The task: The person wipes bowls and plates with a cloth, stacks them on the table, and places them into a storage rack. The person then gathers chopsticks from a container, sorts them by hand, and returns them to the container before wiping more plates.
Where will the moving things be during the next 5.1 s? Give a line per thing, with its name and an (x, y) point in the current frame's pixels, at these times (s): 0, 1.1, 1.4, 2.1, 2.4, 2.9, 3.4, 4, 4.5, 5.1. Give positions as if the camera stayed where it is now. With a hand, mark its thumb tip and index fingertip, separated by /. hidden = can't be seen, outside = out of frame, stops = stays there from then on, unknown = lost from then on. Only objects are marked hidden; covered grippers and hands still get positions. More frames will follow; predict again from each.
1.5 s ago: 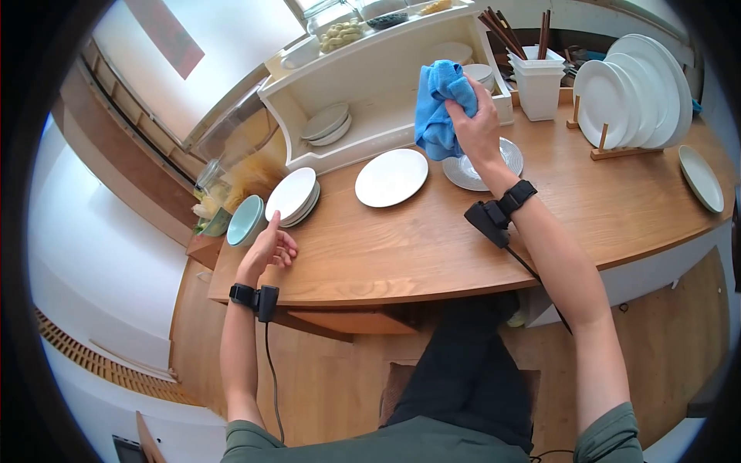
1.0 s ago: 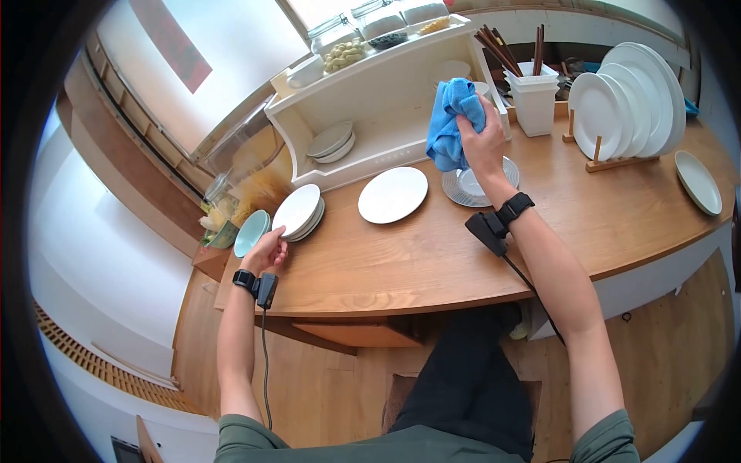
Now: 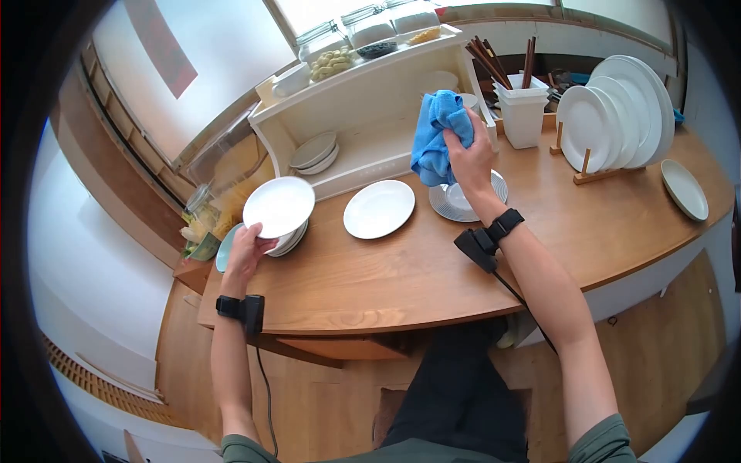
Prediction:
blue cloth: (438, 135) (391, 150) (379, 166) (386, 170) (425, 123) (452, 115) (449, 121) stops
plain white plate: (279, 206) (363, 165) (380, 172) (346, 165) (351, 185) (365, 203) (373, 208) (395, 202) (412, 212) (412, 212)
white saucer: (289, 240) (289, 240) (289, 240) (289, 240) (289, 240) (289, 240) (289, 240) (289, 240) (289, 240) (278, 228)
flat white plate: (379, 208) (379, 208) (379, 208) (379, 208) (379, 208) (379, 208) (379, 208) (399, 222) (419, 225) (419, 225)
left hand: (256, 223)/(267, 224) (348, 181)/(355, 169) (358, 188)/(367, 172) (330, 182)/(342, 175) (318, 186)/(331, 184) (333, 195)/(347, 200) (338, 201)/(337, 212) (369, 210)/(370, 216) (316, 185)/(335, 197) (257, 236)/(266, 266)
right hand: (448, 129)/(460, 106) (414, 181)/(385, 158) (401, 198)/(367, 181) (410, 198)/(382, 180) (436, 149)/(423, 118) (462, 122)/(468, 94) (457, 127)/(463, 99) (458, 122)/(468, 97) (459, 121)/(470, 96) (456, 126)/(464, 98)

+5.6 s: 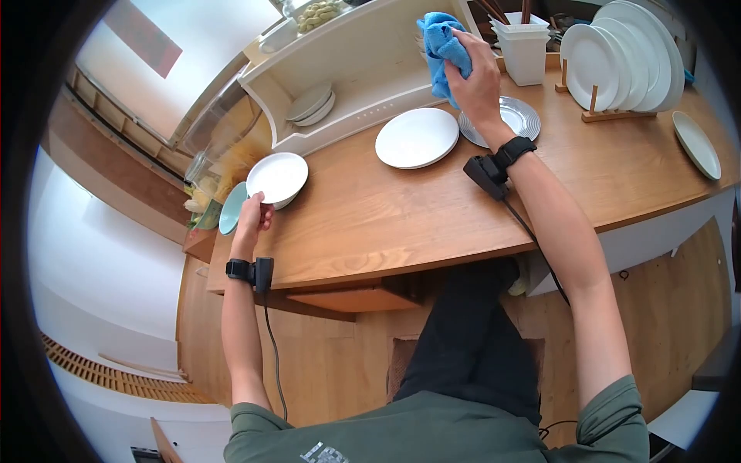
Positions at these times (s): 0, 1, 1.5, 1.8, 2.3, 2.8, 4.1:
blue cloth: (442, 52) (373, 109) (394, 74) (376, 90) (373, 87) (377, 88) (364, 120)
white saucer: (277, 177) (379, 111) (387, 107) (395, 114) (390, 112) (352, 98) (368, 119)
left hand: (260, 191)/(268, 207) (358, 126)/(368, 108) (368, 124)/(370, 103) (384, 133)/(378, 108) (383, 134)/(373, 103) (355, 122)/(356, 108) (317, 116)/(361, 120)
right hand: (449, 59)/(452, 29) (397, 134)/(362, 123) (415, 98)/(383, 76) (400, 108)/(366, 91) (396, 110)/(359, 102) (408, 110)/(368, 101) (396, 138)/(358, 136)

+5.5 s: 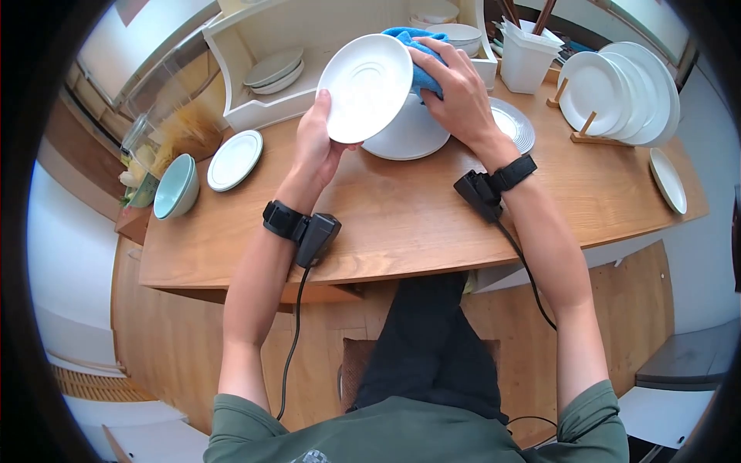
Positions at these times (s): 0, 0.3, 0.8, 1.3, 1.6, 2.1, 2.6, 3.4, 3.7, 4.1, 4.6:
blue cloth: (421, 53) (410, 56) (423, 41) (374, 69) (357, 89) (402, 58) (415, 63) (438, 51) stops
white saucer: (365, 88) (357, 90) (369, 89) (386, 108) (347, 89) (391, 107) (322, 82) (300, 133) (299, 137) (298, 143) (298, 143)
left hand: (326, 89)/(351, 95) (322, 88)/(337, 86) (317, 85)/(337, 85) (336, 84)/(359, 77) (294, 78)/(309, 61) (340, 78)/(358, 70) (272, 90)/(282, 80) (268, 131)/(276, 134) (275, 140)/(279, 143) (244, 146)/(253, 149) (217, 160)/(215, 201)
right hand: (425, 83)/(405, 48) (419, 86)/(395, 50) (439, 61)/(435, 23) (395, 106)/(363, 85) (387, 119)/(357, 121) (411, 87)/(380, 75) (433, 82)/(406, 65) (449, 75)/(431, 51) (447, 75)/(431, 51) stops

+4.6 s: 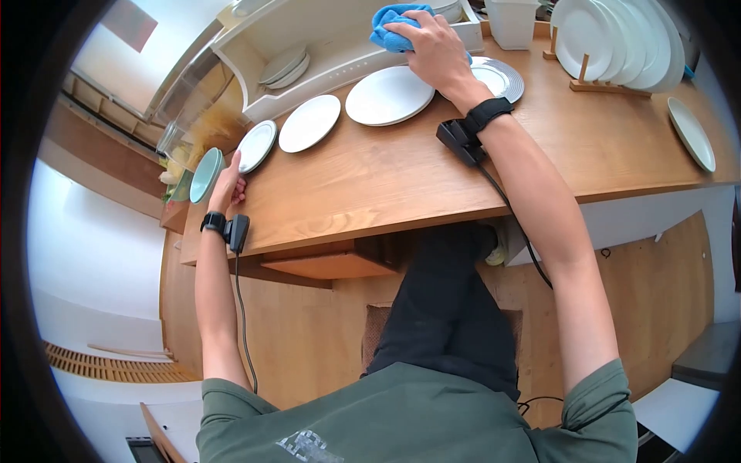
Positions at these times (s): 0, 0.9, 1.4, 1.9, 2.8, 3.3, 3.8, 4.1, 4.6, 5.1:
blue cloth: (395, 27) (388, 28) (355, 44) (341, 57) (345, 51) (350, 51) (366, 41) (346, 50) (368, 38) (348, 40)
white plate with thin rim lines: (256, 146) (244, 116) (336, 61) (347, 76) (356, 83) (355, 78) (321, 66) (321, 68) (352, 76) (315, 57)
left hand: (237, 149)/(240, 183) (221, 127)/(232, 136) (309, 59)/(327, 71) (313, 64)/(338, 76) (320, 67)/(350, 73) (318, 67)/(345, 81) (286, 72)/(311, 70) (281, 71)/(311, 76) (312, 68)/(335, 81) (277, 77)/(300, 70)
right hand: (410, 41)/(387, 27) (407, 49)/(383, 29) (380, 65)/(346, 48) (361, 87)/(322, 76) (368, 80)/(328, 66) (373, 73)/(333, 63) (389, 59)/(358, 46) (370, 65)/(335, 62) (386, 58)/(355, 47) (369, 56)/(334, 33)

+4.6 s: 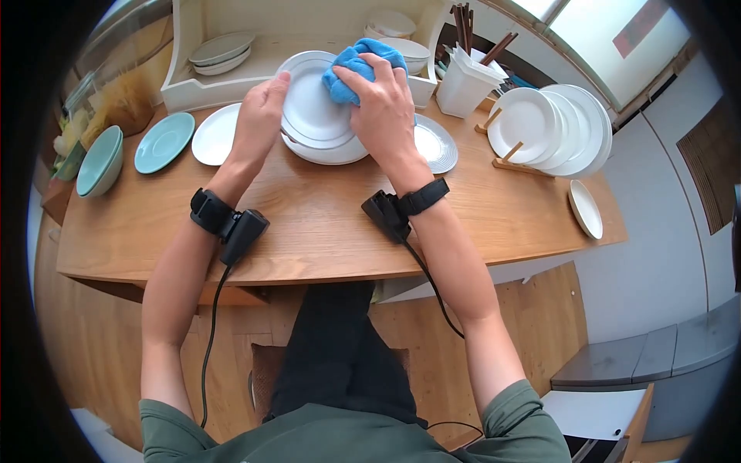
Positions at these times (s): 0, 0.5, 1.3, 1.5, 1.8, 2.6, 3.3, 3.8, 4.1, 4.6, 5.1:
blue cloth: (357, 67) (350, 65) (353, 35) (302, 57) (308, 168) (371, 52) (312, 76) (345, 69) (325, 93) (431, 69) (443, 69)
white plate with thin rim lines: (317, 100) (288, 60) (352, 103) (348, 106) (332, 84) (322, 96) (319, 109) (285, 70) (265, 57) (241, 70) (221, 115)
left hand: (285, 73)/(296, 97) (238, 65)/(264, 67) (298, 75)/(321, 95) (294, 75)/(318, 88) (275, 66)/(297, 79) (276, 67)/(290, 101) (273, 67)/(292, 98) (239, 62)/(266, 78) (215, 64)/(243, 69) (199, 74)/(221, 82) (192, 104)/(200, 127)
right hand: (361, 95)/(340, 71) (356, 90)/(346, 51) (382, 78)/(394, 50) (360, 102)/(356, 72) (344, 99)/(335, 85) (378, 75)/(379, 37) (326, 115)/(287, 102) (356, 99)/(328, 77) (356, 102)/(323, 81) (460, 74)/(481, 46) (445, 78)/(466, 53)

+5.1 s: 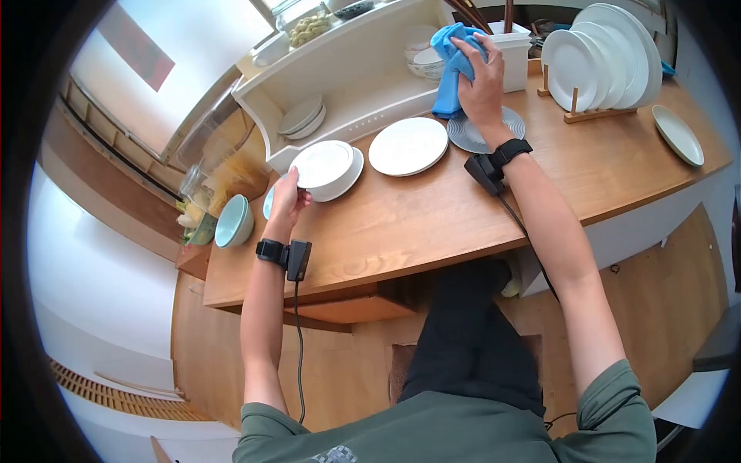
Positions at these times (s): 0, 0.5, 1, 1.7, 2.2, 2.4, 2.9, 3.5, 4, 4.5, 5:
blue cloth: (453, 61) (452, 62) (450, 63) (442, 64) (440, 66) (441, 66) (435, 71) (411, 85) (375, 107) (370, 122) (386, 94)
white plate with thin rim lines: (321, 164) (327, 171) (330, 175) stops
light teal saucer: (270, 201) (270, 201) (270, 201) (283, 195) (278, 199) (271, 195) (329, 123) (343, 125) (351, 135) (348, 133) (361, 138)
left hand: (292, 165)/(305, 178) (301, 168)/(312, 186) (308, 183)/(307, 210) (270, 205)/(275, 223) (266, 212)/(269, 213) (255, 206)/(259, 208) (309, 138)/(313, 131) (358, 145)/(360, 125) (373, 157)/(371, 127) (373, 159)/(369, 127) (379, 165)/(376, 128)
right hand: (462, 66)/(456, 39) (459, 68)/(453, 42) (456, 69)/(450, 44) (451, 72)/(441, 48) (450, 73)/(440, 49) (450, 76)/(439, 51) (445, 76)/(433, 54) (430, 84)/(406, 66) (390, 130)/(355, 126) (384, 145)/(348, 149) (400, 111)/(364, 100)

